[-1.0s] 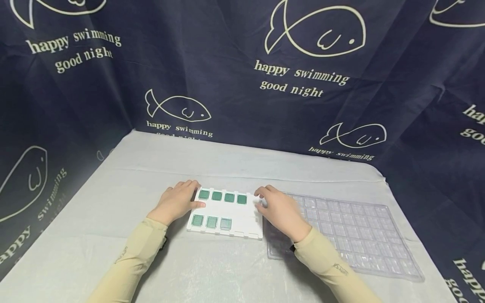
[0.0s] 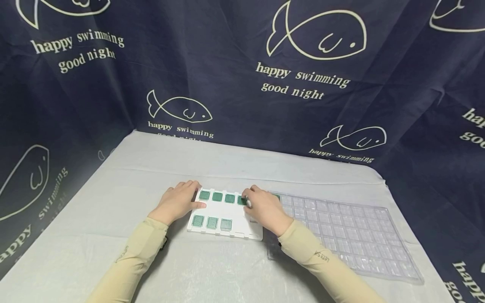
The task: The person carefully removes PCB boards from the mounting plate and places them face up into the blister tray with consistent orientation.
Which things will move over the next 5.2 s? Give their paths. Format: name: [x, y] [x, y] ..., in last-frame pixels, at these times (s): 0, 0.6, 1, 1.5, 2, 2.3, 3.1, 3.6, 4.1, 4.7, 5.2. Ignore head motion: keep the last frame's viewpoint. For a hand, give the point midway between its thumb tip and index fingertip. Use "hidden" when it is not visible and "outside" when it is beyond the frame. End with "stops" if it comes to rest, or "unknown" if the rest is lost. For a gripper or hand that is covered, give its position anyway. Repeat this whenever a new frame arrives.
small green square PCB: [242, 200] [242, 200] [243, 200] [243, 199] [244, 200] [245, 202] [251, 208] [255, 212] [261, 219] [267, 222] [272, 225]
right hand: [248, 204] [247, 202] [245, 202] [246, 200] [245, 201] [248, 204] [254, 210] [258, 215] [263, 221] [269, 225] [274, 228]

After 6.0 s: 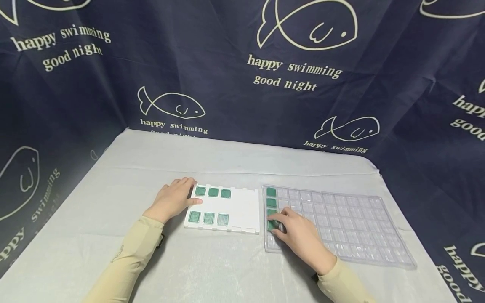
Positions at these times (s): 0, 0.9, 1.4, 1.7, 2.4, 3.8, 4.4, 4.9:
right hand: [275, 228] [277, 229] [277, 230] [277, 230] [274, 226] [232, 224] [225, 225] [228, 223]

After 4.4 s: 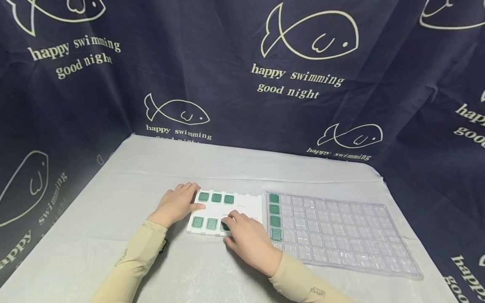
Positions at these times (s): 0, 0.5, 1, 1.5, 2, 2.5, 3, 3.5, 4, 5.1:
small green square PCB: [225, 226] [225, 225] [225, 224] [224, 225] [226, 224] [229, 223] [230, 227] [235, 228] [242, 228] [248, 230]
right hand: [228, 230] [230, 228] [231, 227] [231, 228] [234, 227] [234, 226] [236, 230] [240, 230] [247, 228] [252, 233]

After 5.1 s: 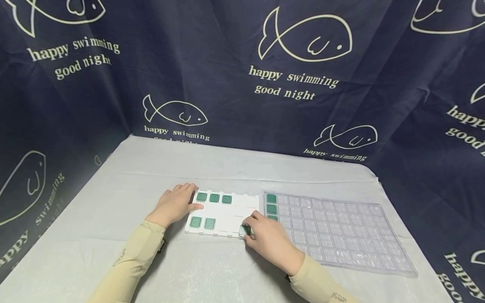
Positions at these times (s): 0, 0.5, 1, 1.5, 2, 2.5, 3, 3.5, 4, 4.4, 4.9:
right hand: [250, 232] [259, 231] [256, 227] [256, 229] [255, 228] [268, 212] [276, 225] [277, 234] [270, 227] [254, 229] [255, 227]

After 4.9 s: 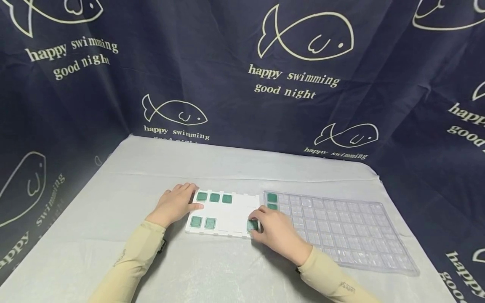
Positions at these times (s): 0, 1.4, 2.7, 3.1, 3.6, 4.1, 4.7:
small green square PCB: [252, 225] [275, 247] stops
right hand: [255, 227] [278, 249] [278, 249] [277, 245] [260, 210] [236, 199] [230, 200]

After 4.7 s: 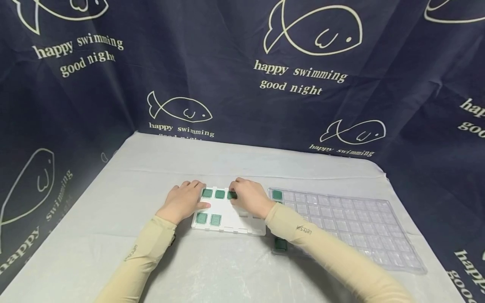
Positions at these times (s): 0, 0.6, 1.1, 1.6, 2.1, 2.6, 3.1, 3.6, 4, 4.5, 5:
small green square PCB: [233, 195] [234, 193] [238, 194] [242, 196] [255, 197] [279, 194] [290, 195] stops
right hand: [235, 197] [237, 195] [240, 197] [244, 200] [258, 201] [280, 197] [293, 197] stops

